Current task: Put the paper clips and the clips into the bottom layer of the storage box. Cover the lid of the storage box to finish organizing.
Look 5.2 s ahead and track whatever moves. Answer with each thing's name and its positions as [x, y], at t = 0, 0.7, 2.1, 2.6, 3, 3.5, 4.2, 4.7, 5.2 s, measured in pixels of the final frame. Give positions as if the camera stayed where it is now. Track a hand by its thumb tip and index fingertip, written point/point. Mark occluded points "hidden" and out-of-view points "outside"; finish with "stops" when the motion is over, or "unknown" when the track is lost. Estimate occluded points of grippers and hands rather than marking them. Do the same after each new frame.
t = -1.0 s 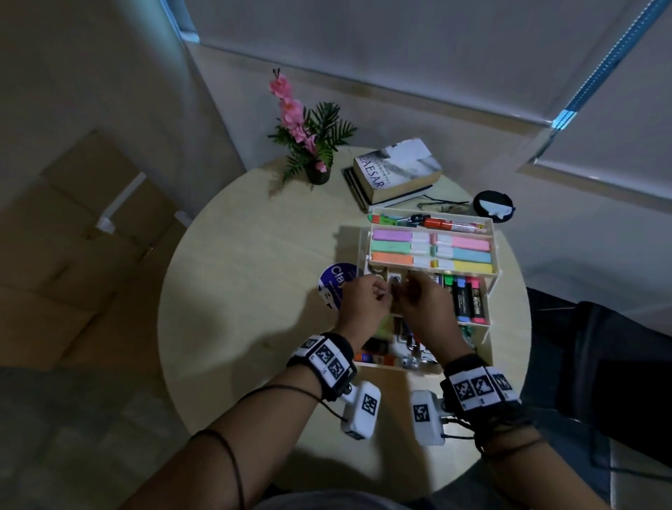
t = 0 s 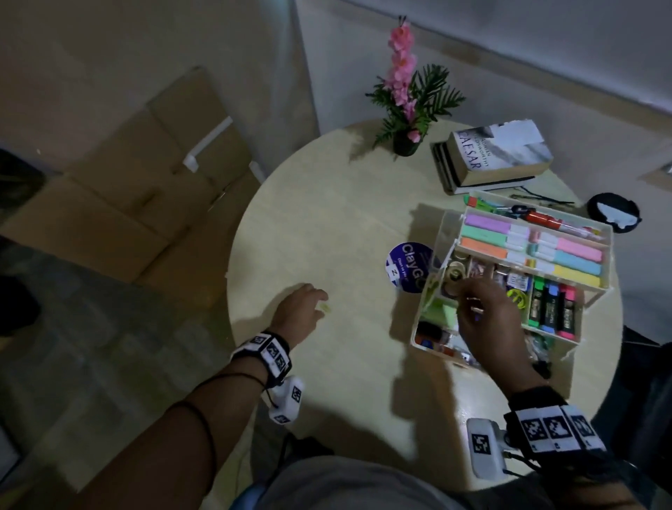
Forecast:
clear plastic tiered storage box: [509, 286] [509, 286] [509, 286] [497, 293] [501, 292] [512, 296] [511, 333] [510, 339] [498, 320]
left hand: [320, 315]/[323, 301] [325, 313]/[328, 314] [425, 233]/[426, 240] [437, 229]/[436, 233] [447, 223]/[452, 224] [456, 212]/[442, 212] [442, 341]/[453, 299] [425, 361]/[451, 318] [455, 354]/[417, 323]
right hand: [465, 305]/[456, 295] [402, 346]/[397, 333] [562, 273]/[560, 278] [616, 266]/[610, 263] [613, 266]/[605, 267] [617, 305]/[611, 309] [579, 368]/[574, 372] [616, 358]/[586, 353] [583, 347]/[569, 339]

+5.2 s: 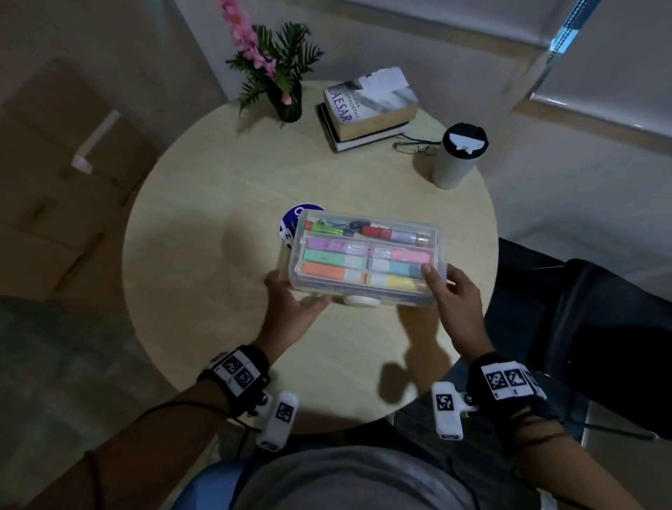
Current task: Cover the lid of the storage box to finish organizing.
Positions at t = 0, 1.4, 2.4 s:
clear plastic tiered storage box: [366, 259] [361, 249] [314, 148]
left hand: [330, 297]/[296, 276] [313, 253]/[313, 234] [275, 160]/[280, 164]
right hand: [430, 265]/[428, 263] [417, 264]/[410, 261] [374, 152]/[370, 166]

